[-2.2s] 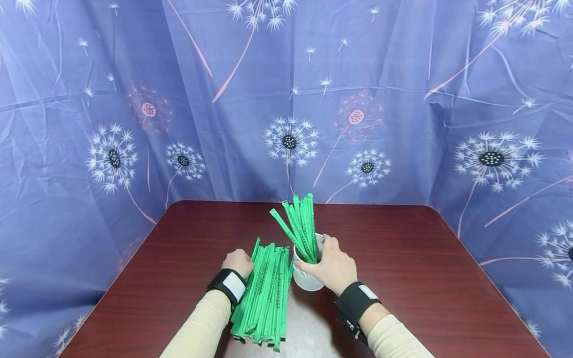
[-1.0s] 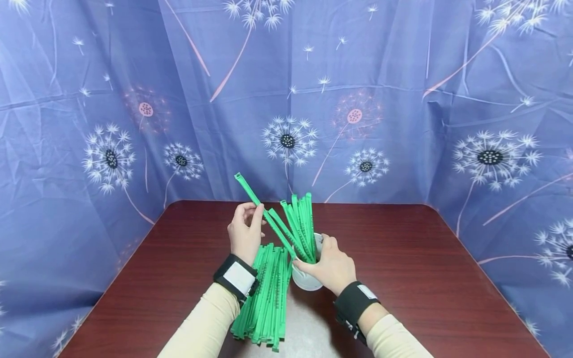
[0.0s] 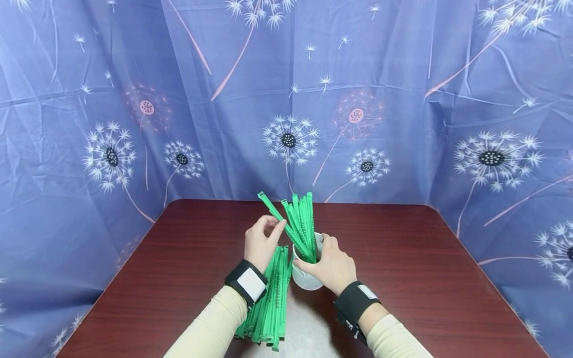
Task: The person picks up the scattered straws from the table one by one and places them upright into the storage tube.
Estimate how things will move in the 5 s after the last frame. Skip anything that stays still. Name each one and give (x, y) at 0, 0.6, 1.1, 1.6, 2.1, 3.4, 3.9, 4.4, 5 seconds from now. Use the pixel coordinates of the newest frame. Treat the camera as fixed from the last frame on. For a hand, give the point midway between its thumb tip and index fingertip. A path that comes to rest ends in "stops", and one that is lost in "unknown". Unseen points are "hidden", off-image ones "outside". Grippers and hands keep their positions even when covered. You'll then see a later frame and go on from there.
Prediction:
green wrapped straw: (286, 228) (295, 240) (294, 242) (294, 242) (294, 242) hidden hidden hidden hidden
green wrapped straw: hidden hidden hidden hidden (250, 281) (278, 224) (284, 230) (294, 240) (296, 241)
left hand: (286, 222) (295, 236) (292, 245) (258, 264) (261, 260) (268, 209) (278, 220) (289, 233) (293, 240)

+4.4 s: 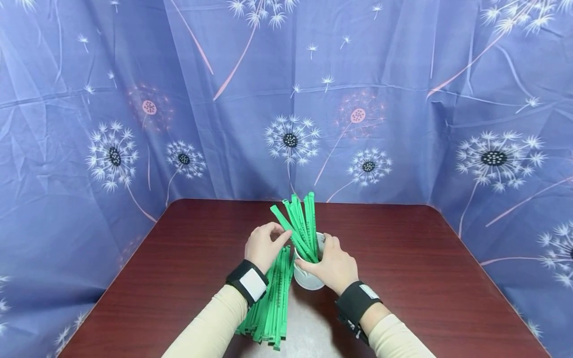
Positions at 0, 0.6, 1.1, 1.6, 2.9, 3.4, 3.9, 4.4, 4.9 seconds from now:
green wrapped straw: hidden hidden hidden (250, 289) (272, 224) (269, 218) (270, 218) (274, 220) (290, 231)
left hand: (291, 233) (294, 240) (266, 254) (260, 262) (264, 203) (259, 199) (257, 198) (263, 202) (282, 219)

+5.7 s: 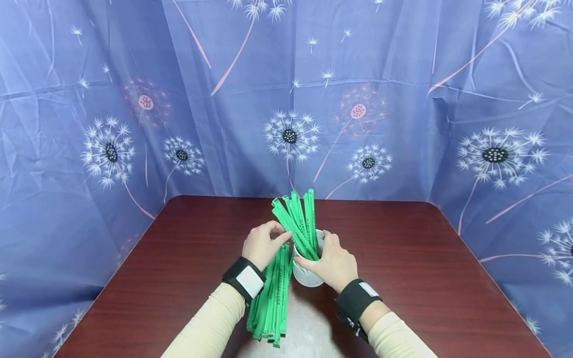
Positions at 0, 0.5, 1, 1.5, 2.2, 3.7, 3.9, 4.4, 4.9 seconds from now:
green wrapped straw: hidden hidden (258, 287) (258, 256) (264, 211) (293, 238) stops
left hand: (292, 234) (272, 256) (268, 269) (272, 240) (270, 204) (295, 236) (285, 235) (260, 262) (260, 267)
right hand: (314, 245) (313, 245) (314, 246) (317, 247) (315, 249) (312, 257) stops

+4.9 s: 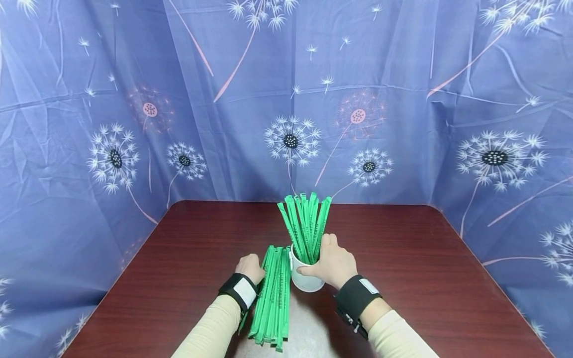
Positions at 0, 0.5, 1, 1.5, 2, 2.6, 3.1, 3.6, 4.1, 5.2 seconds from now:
green wrapped straw: (252, 291) (254, 263) (272, 212) (284, 224) (291, 239) (293, 245) (293, 245) (293, 245) (293, 245) hidden
green wrapped straw: hidden hidden hidden hidden hidden hidden (259, 290) (257, 255) (263, 230) (272, 217)
left hand: (262, 271) (262, 238) (265, 194) (279, 209) (290, 229) (285, 237) (272, 267) (267, 245) (267, 217) (274, 210)

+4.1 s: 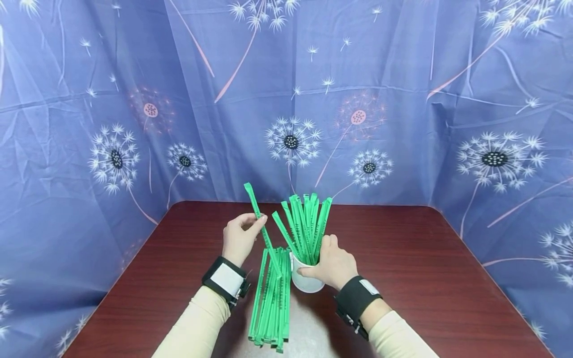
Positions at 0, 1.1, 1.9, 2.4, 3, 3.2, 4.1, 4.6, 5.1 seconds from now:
green wrapped straw: (264, 231) (273, 218) (292, 238) (296, 241) (295, 245) (295, 245) (295, 245) hidden hidden
green wrapped straw: hidden hidden hidden hidden (259, 293) (260, 292) (262, 259) (280, 236) (272, 223)
left hand: (268, 217) (275, 211) (293, 234) (296, 243) (269, 265) (268, 267) (270, 231) (270, 214) (263, 208)

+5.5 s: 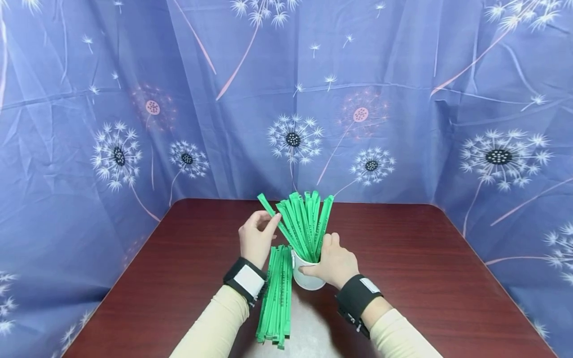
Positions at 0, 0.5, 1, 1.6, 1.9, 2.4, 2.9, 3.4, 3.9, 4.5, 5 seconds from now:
green wrapped straw: (285, 230) (297, 242) (296, 247) (296, 247) (296, 247) hidden hidden hidden hidden hidden hidden
green wrapped straw: hidden hidden hidden (263, 292) (260, 292) (265, 263) (271, 221) (286, 226) (295, 239) (296, 242) (295, 244)
left hand: (281, 215) (295, 235) (282, 256) (274, 270) (271, 269) (277, 240) (265, 206) (281, 214) (291, 229) (292, 241) (275, 262)

